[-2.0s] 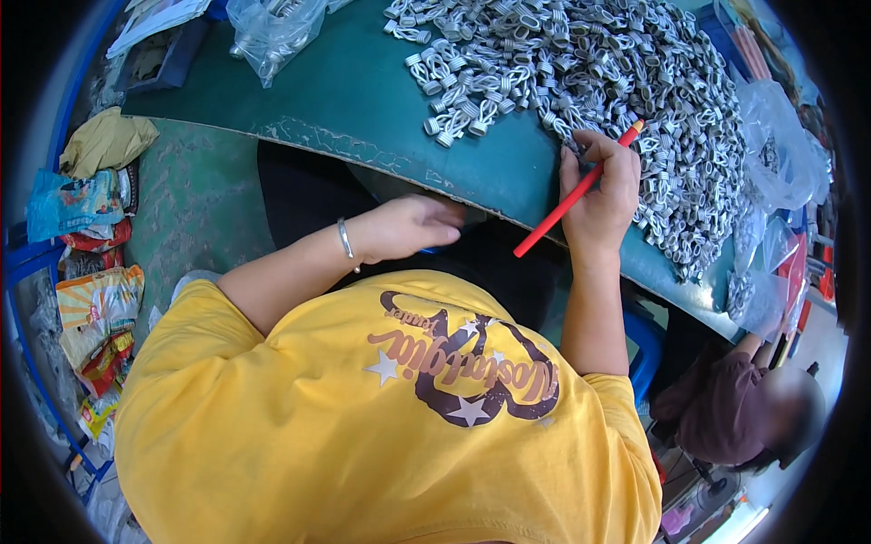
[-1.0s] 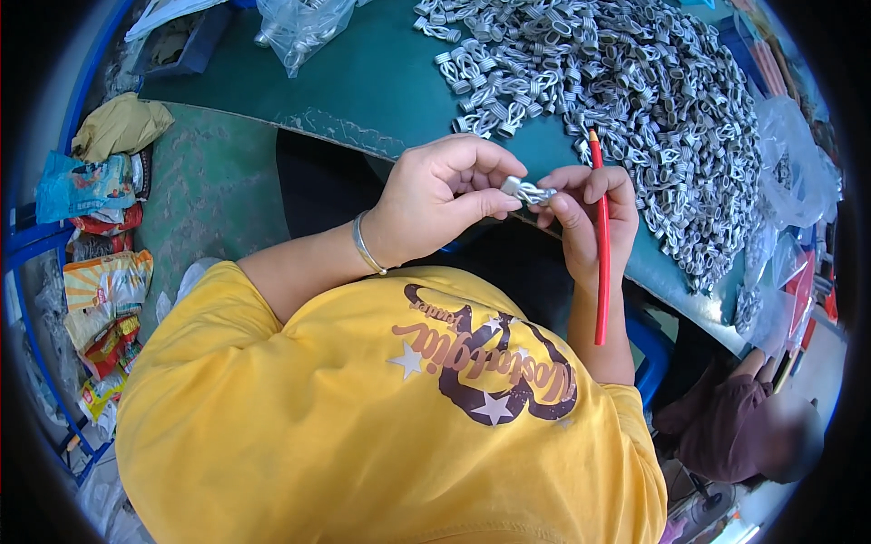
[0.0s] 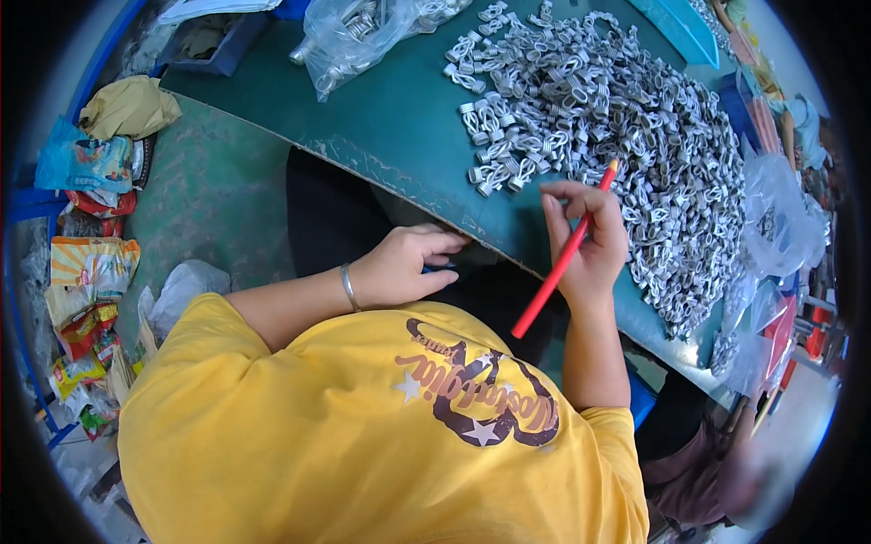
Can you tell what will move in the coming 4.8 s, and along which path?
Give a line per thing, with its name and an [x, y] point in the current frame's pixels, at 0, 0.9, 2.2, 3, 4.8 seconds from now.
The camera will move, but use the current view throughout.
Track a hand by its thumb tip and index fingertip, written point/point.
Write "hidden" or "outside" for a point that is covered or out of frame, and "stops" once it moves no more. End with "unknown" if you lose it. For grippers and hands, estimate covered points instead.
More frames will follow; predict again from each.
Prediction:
red pencil: [566, 250] [655, 140] [585, 215] [609, 299] [588, 281]
right hand: [550, 196]/[571, 208] [603, 104]/[624, 96] [577, 181]/[584, 175] [620, 246]/[630, 258] [600, 242]/[604, 239]

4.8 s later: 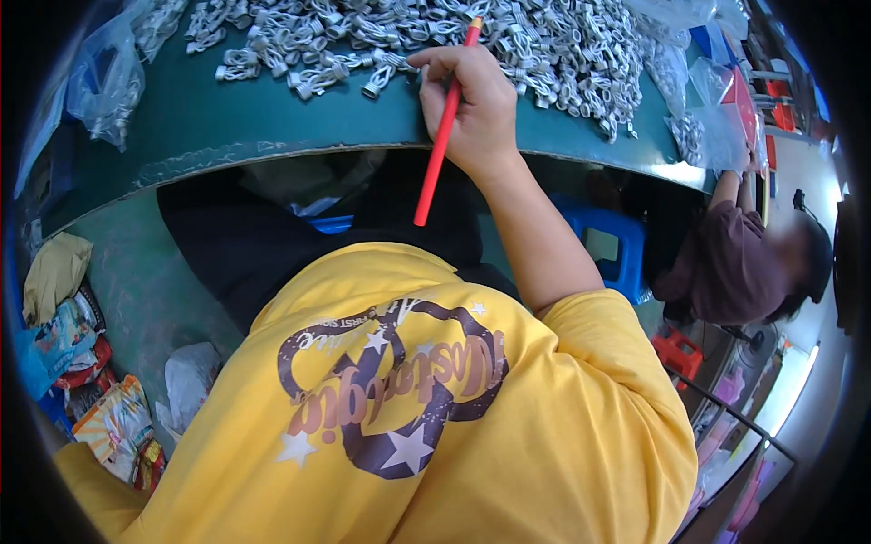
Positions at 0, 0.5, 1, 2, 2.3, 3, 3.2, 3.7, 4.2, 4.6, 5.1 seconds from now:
red pencil: [446, 122] [451, 126] [459, 131] [401, 134] [399, 139] [445, 126] [390, 126] [419, 154] [427, 151] [428, 160] [444, 158]
silver openwork metal piece: [320, 83] [320, 83] [320, 83] [320, 83] [320, 83] [320, 83] [321, 97] [327, 116] [326, 144] [331, 137] [318, 196]
right hand: [433, 77]/[429, 68] [434, 82]/[430, 71] [435, 78]/[436, 77] [381, 101]/[375, 92] [382, 105]/[376, 95] [416, 77]/[424, 70] [362, 103]/[360, 93] [363, 129]/[389, 116] [359, 141]/[388, 121] [358, 153]/[408, 108] [410, 117]/[439, 121]

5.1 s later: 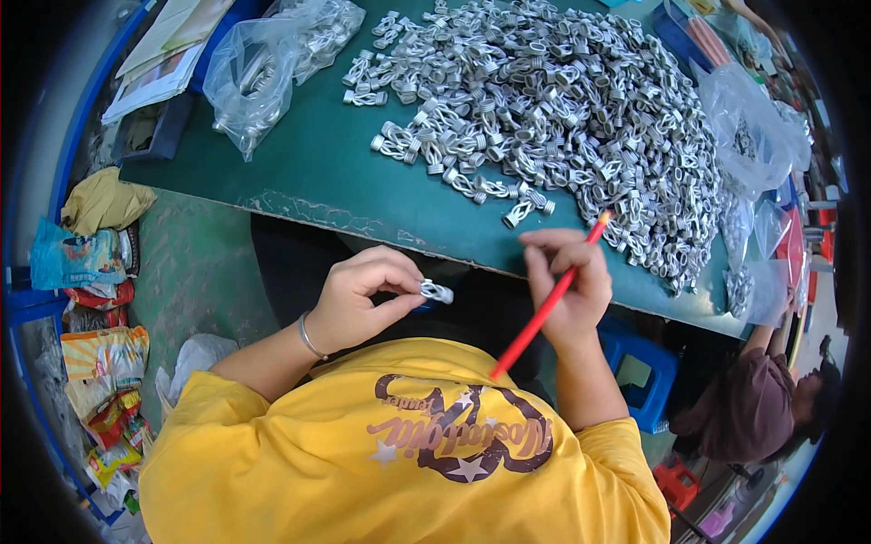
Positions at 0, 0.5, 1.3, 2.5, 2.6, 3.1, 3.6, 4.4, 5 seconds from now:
red pencil: [551, 296] [543, 269] [542, 314] [540, 295] [527, 295] [531, 306] [491, 231] [543, 305] [524, 310]
silver openwork metal piece: [519, 212] [536, 214] [489, 260] hidden hidden hidden hidden hidden hidden
silver openwork metal piece: [497, 189] [497, 189] [497, 189] [482, 245] [480, 250] [484, 256] hidden hidden hidden
silver openwork metal piece: [536, 199] [536, 199] [536, 199] [536, 199] [536, 199] [536, 199] [515, 219] [479, 252] [472, 256]
left hand: [413, 298]/[417, 287] [448, 303]/[464, 279] [451, 270]/[460, 242] [447, 251]/[453, 219] [453, 257]/[460, 229] [443, 260]/[449, 243] [419, 284]/[427, 258] [438, 251]/[448, 231] [436, 244]/[439, 237]
right hand: [532, 250]/[557, 265] [536, 226]/[559, 236] [507, 275]/[557, 270] [512, 242]/[537, 245] [502, 252]/[532, 252] [492, 275]/[554, 271] [489, 210]/[506, 207] [511, 249]/[537, 257] [500, 255]/[529, 266]

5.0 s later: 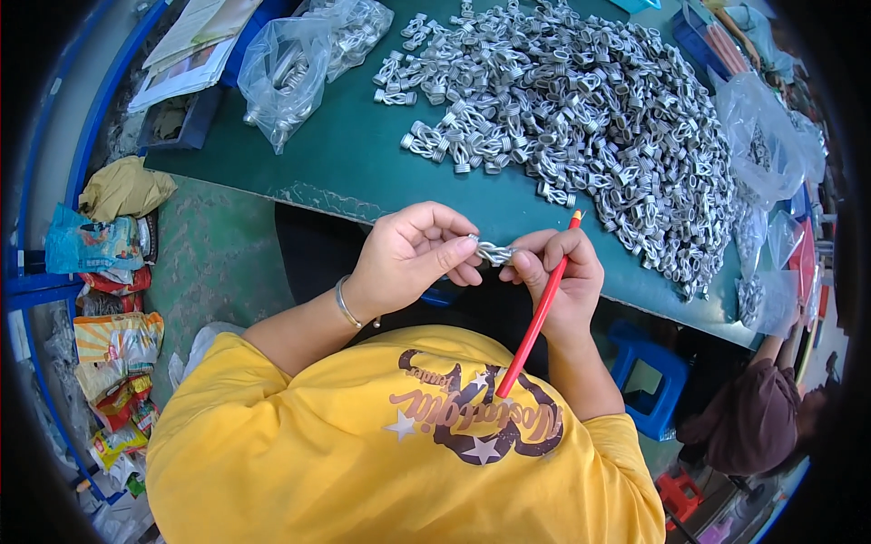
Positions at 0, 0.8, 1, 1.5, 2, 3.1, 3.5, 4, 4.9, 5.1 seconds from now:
red pencil: [540, 306] [530, 290] [532, 262] [713, 0] [568, 202] [603, 246] [604, 272] [559, 292] [565, 245] [562, 265]
silver openwork metal piece: [493, 253] [593, 68] [608, 35] outside hidden hidden hidden hidden hidden hidden
silver openwork metal piece: hidden hidden hidden hidden hidden [591, 183] [555, 205] [527, 242] hidden hidden
left hand: [458, 241]/[461, 234] [478, 224]/[470, 224] [484, 223]/[484, 208] [468, 197]/[466, 196] [440, 68]/[421, 37] [547, 170]/[558, 170] [539, 218]/[547, 189] [511, 256]/[522, 228] [440, 291]/[449, 262] [455, 297]/[469, 267]
right hand: [519, 253]/[546, 264] [498, 250]/[535, 254] [507, 224]/[537, 232] outside [553, 179]/[577, 177] [616, 187]/[626, 200] [589, 203]/[601, 212] [540, 251]/[575, 251] [574, 219]/[585, 222] [565, 231]/[578, 237]

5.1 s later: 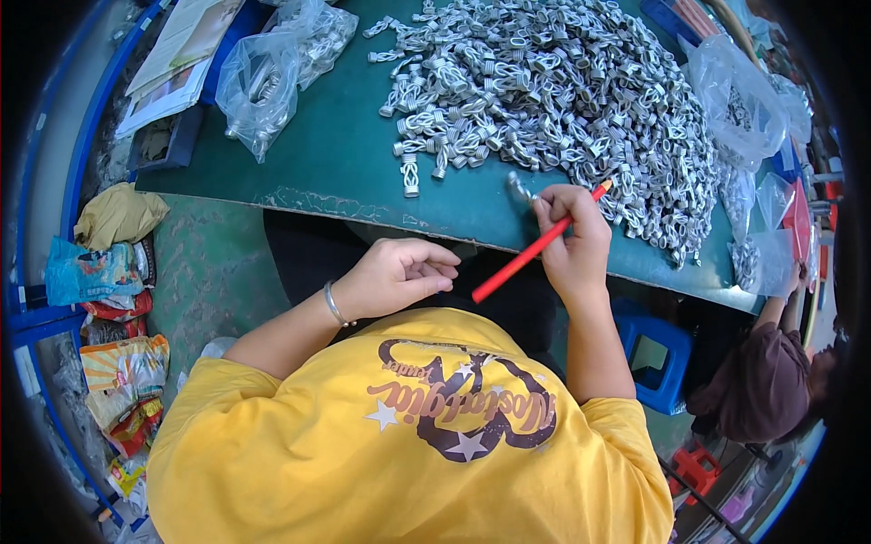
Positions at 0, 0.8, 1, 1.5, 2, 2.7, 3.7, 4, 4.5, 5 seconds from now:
red pencil: [543, 242] [539, 279] [543, 282] [533, 274] [528, 275] [537, 201] [529, 280] [538, 221] [534, 237] [519, 261]
silver openwork metal piece: [523, 192] [491, 224] [495, 226] [488, 226] [487, 231] hidden hidden hidden hidden hidden
silver openwork metal piece: hidden hidden hidden hidden hidden [527, 152] [493, 227] [437, 280] hidden hidden
silver openwork metal piece: hidden hidden hidden hidden hidden hidden hidden [518, 158] [509, 181] [489, 217]
left hand: [442, 284]/[453, 253] [459, 233]/[464, 209] [457, 234]/[463, 212] [456, 238]/[460, 216] [453, 243]/[461, 225] [439, 279]/[449, 257] [458, 226]/[464, 212] [418, 276]/[426, 261] [447, 262]/[457, 239] [461, 230]/[469, 206]
right hand: [543, 208]/[555, 213] [517, 238]/[554, 237] [517, 242]/[559, 238] [510, 237]/[548, 236] [505, 241]/[542, 244] [535, 170]/[550, 175] [496, 247]/[548, 250] [538, 188]/[551, 196] [532, 192]/[550, 196] [503, 225]/[538, 226]

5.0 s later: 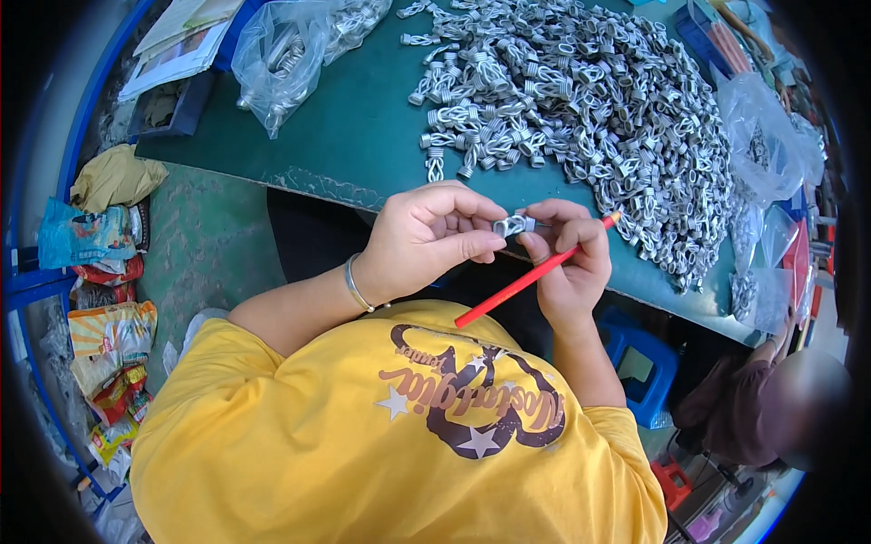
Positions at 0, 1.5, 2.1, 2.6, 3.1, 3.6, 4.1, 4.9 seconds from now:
red pencil: [538, 272] [524, 276] [521, 283] [485, 243] [528, 260] [545, 265] [538, 187] [598, 260]
silver openwork metal piece: [434, 165] [434, 165] [434, 165] [434, 165] [465, 199] [487, 200] hidden hidden
silver openwork metal piece: hidden hidden hidden hidden hidden hidden [521, 153] [540, 197]
left hand: [483, 235]/[495, 211] [446, 228]/[452, 207] [454, 245]/[460, 218] [423, 262]/[426, 236] [429, 239]/[435, 219] [460, 200]/[474, 182] [424, 264]/[434, 241] [515, 207]/[528, 188]
right hand: [525, 234]/[560, 239] [508, 222]/[537, 233] [496, 246]/[544, 246] [463, 211]/[495, 213] [497, 199]/[526, 205] [512, 228]/[551, 237] [532, 165]/[545, 154] [565, 196]/[581, 203]

